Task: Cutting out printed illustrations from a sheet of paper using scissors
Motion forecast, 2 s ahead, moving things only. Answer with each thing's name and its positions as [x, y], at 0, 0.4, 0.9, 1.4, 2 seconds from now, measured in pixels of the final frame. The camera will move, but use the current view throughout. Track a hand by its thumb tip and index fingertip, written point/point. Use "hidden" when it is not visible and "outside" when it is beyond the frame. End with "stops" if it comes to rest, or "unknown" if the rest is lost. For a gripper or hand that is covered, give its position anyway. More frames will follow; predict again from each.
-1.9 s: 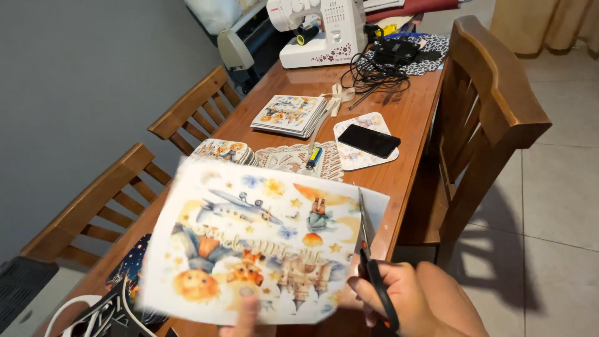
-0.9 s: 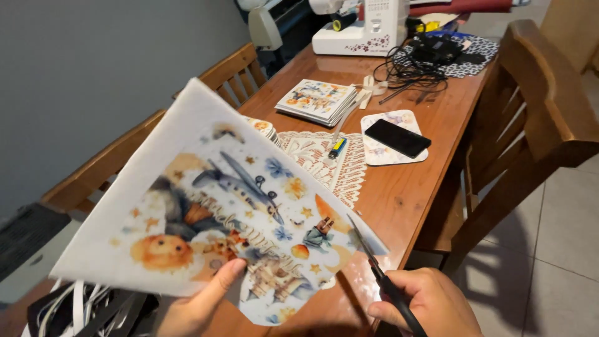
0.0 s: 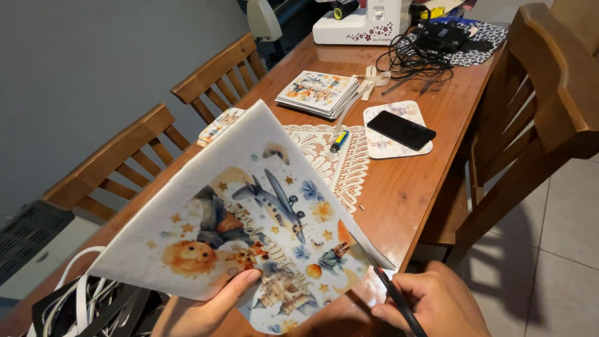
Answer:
black-handled scissors: [384, 278] [386, 276] [389, 276] [394, 276] [402, 277]
printed Little Prince sheet: [245, 229] [258, 231] [268, 233] [284, 240] [298, 246]
left hand: [256, 272]/[251, 264] [256, 284]/[260, 263] [265, 281]/[265, 276] [284, 280]/[283, 265] [280, 297]/[294, 275]
right hand: [370, 307]/[412, 311] [376, 307]/[401, 310] [379, 297]/[395, 307] [388, 300]/[419, 303] [390, 299]/[412, 298]

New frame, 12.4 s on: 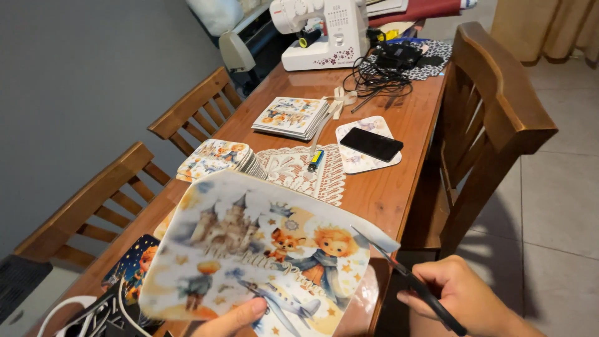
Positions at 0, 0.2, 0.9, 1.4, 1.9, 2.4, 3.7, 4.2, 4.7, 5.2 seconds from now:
black-handled scissors: [406, 274] [395, 277] [384, 282] [386, 281] [390, 281] [399, 292] [419, 305] [426, 311] [428, 311] [411, 278]
printed Little Prince sheet: hidden [252, 238] [253, 248] [254, 246] [274, 255] [286, 259] hidden hidden [331, 275] [336, 274]
right hand: [399, 296]/[432, 299] [390, 303]/[418, 308] [375, 309]/[400, 312] [377, 304]/[406, 314] [380, 299]/[403, 308] [380, 298]/[394, 305] [387, 300]/[382, 294] [389, 301]/[411, 292] [410, 290]/[423, 290] [381, 287]/[381, 282]

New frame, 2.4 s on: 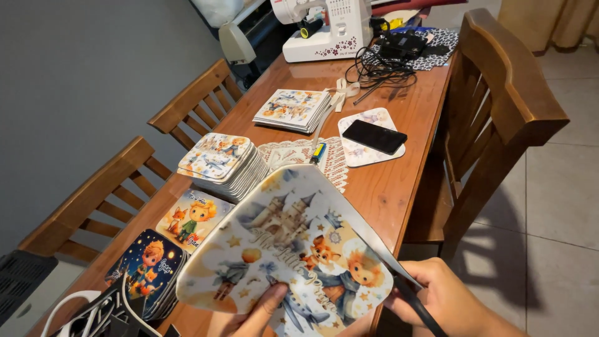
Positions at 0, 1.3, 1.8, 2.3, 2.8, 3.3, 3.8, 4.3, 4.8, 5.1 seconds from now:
black-handled scissors: [403, 288] [424, 302] [431, 308] [433, 308] [415, 275] [410, 265] [406, 260] [400, 265] [366, 242] [337, 231]
printed Little Prince sheet: [288, 256] hidden hidden [335, 271] [339, 270] [336, 272] [330, 278] [317, 290] [270, 283] [237, 286]
right hand: [384, 295]/[398, 301] [391, 297]/[387, 291] [394, 298]/[416, 289] [415, 287]/[428, 287] [385, 284]/[385, 279] [383, 281]/[404, 287] [390, 275]/[418, 285] [385, 291]/[407, 288] [358, 268]/[385, 268] [336, 257]/[366, 251]

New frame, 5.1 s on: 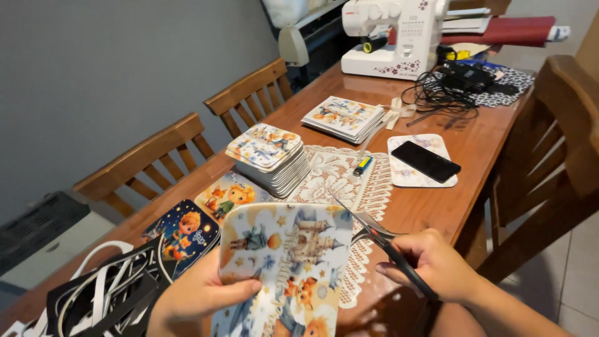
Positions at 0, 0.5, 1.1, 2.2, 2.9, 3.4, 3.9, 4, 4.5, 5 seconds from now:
black-handled scissors: [382, 243] [377, 241] [378, 241] [420, 207] [423, 211] [430, 208] [431, 211] [428, 210] [419, 220] [410, 227]
printed Little Prince sheet: [283, 271] [274, 270] [287, 269] [188, 184] [264, 143] stops
black-backed border offcut: hidden hidden hidden [347, 285] [347, 285] [357, 302] [126, 262] [109, 296] [166, 296] hidden
left hand: [262, 287]/[273, 257] [251, 275]/[265, 245] [265, 277]/[277, 247] [191, 197]/[182, 181] [247, 144]/[229, 144] [313, 269]/[317, 262] [74, 277]/[72, 287] [43, 299]/[39, 312] [155, 213]/[152, 196] [352, 141]/[343, 132]
right hand: [376, 270]/[409, 271] [366, 266]/[389, 266] [364, 266]/[384, 262] [403, 224]/[406, 234] [405, 225]/[413, 235] [413, 222]/[416, 229] [411, 223]/[418, 233] [410, 224]/[414, 231] [402, 232]/[410, 239] [395, 234]/[405, 238]

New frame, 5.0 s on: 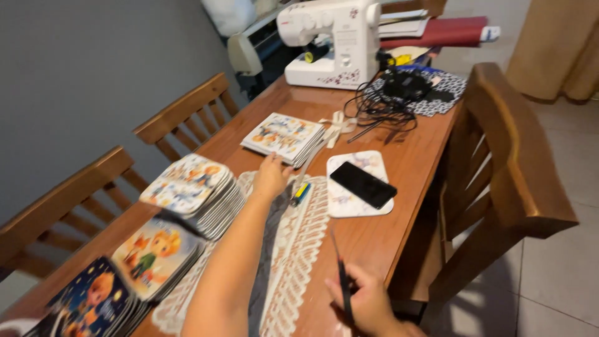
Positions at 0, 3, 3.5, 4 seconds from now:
black-handled scissors: [343, 273] [351, 258] [348, 261] [345, 269]
printed Little Prince sheet: [283, 136] [283, 136] [283, 136] [309, 284]
right hand: [327, 283]/[338, 287] [328, 269]/[341, 270] [326, 273]/[340, 274] [319, 283]/[327, 268]

